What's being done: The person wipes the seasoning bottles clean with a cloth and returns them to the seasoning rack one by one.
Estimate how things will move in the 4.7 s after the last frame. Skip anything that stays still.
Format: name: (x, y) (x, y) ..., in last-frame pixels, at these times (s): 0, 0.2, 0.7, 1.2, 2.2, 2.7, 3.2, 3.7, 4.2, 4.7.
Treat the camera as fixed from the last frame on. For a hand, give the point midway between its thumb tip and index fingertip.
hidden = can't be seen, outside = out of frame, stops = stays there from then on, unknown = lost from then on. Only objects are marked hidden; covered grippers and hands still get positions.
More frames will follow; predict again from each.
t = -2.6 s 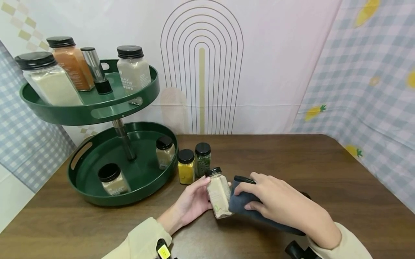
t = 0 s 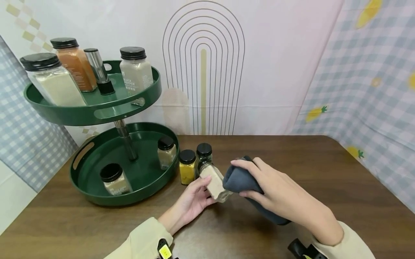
rolled blue-gray cloth: (250, 189) (241, 189) (239, 187) (248, 189) (238, 185) (253, 184) (245, 178) (241, 188) (257, 190) (235, 190)
left hand: (214, 175) (216, 175) (214, 177) (213, 176) (216, 177) (213, 175) (215, 176) (208, 171) (207, 171) (210, 173)
right hand: (238, 180) (231, 183) (232, 187) (243, 190) (240, 182) (256, 181) (247, 172) (244, 186) (256, 186) (238, 188)

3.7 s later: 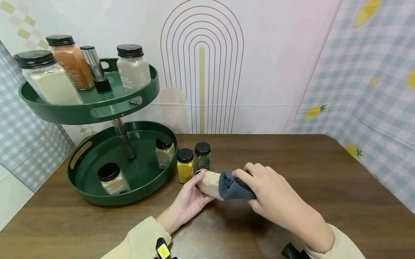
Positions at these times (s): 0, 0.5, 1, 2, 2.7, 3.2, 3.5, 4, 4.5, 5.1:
beige spice jar with barcode: (211, 184) (213, 183) (207, 182) (213, 174) (214, 180) (216, 183) (218, 183) (213, 184) (214, 183) (216, 188)
rolled blue-gray cloth: (240, 187) (256, 189) (234, 189) (254, 177) (244, 184) (249, 184) (257, 178) (244, 186) (253, 189) (246, 187)
left hand: (206, 170) (205, 170) (208, 172) (207, 174) (213, 175) (210, 171) (211, 174) (212, 175) (211, 176) (216, 180)
right hand: (243, 185) (254, 185) (237, 187) (259, 176) (247, 180) (252, 182) (262, 175) (247, 183) (257, 183) (247, 183)

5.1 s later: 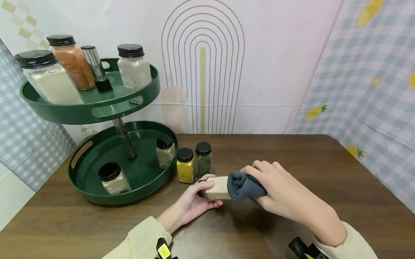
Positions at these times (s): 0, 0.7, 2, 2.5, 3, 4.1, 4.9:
rolled blue-gray cloth: (246, 187) (256, 188) (253, 183) (251, 186) (254, 186) (248, 194) (263, 194)
right hand: (247, 183) (261, 182) (257, 180) (247, 180) (259, 182) (253, 189) (260, 188)

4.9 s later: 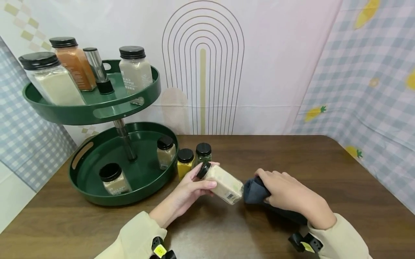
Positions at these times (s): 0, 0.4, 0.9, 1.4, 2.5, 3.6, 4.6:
beige spice jar with barcode: (222, 183) (209, 179) (179, 159) (154, 149) (149, 139) (152, 159) (159, 161)
rolled blue-gray cloth: (263, 194) (264, 189) (274, 189) stops
small pale spice jar: (115, 180) (115, 180) (115, 180) (116, 186) (166, 154) (165, 132) (165, 132)
small tan spice jar: (167, 152) (167, 152) (168, 150) (170, 149) (158, 123) (132, 127) (132, 127)
left hand: (218, 172) (214, 166) (187, 151) (160, 142) (155, 130) (158, 154) (164, 141)
right hand: (260, 189) (258, 173) (201, 197) (144, 201) (161, 189) (157, 194) (157, 200)

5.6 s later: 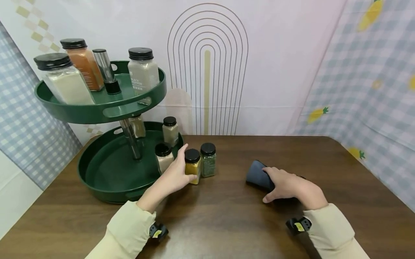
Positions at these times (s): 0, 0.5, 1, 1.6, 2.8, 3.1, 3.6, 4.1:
rolled blue-gray cloth: (266, 178) (263, 175) (235, 176) (248, 172) (247, 174) (256, 167) (243, 174) (257, 165)
yellow spice jar: (193, 167) (207, 180) (218, 194) (223, 190) (226, 190) (226, 190) (220, 189) (222, 188)
left hand: (195, 159) (213, 180) (225, 190) (227, 190) (229, 191) (228, 192) (225, 187) (224, 188)
right hand: (264, 184) (264, 175) (233, 171) (249, 169) (248, 170) (257, 166) (243, 171) (258, 164)

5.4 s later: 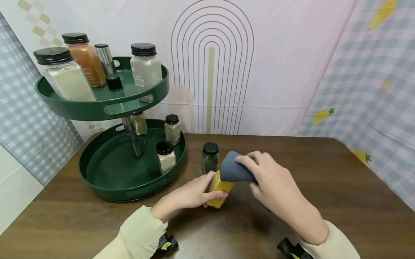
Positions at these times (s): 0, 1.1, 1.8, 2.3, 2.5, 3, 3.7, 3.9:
rolled blue-gray cloth: (239, 170) (252, 172) (237, 176) (247, 178) (249, 175) (234, 177) (244, 180) (249, 176)
right hand: (246, 169) (259, 172) (243, 176) (253, 176) (257, 173) (241, 176) (251, 181) (255, 174)

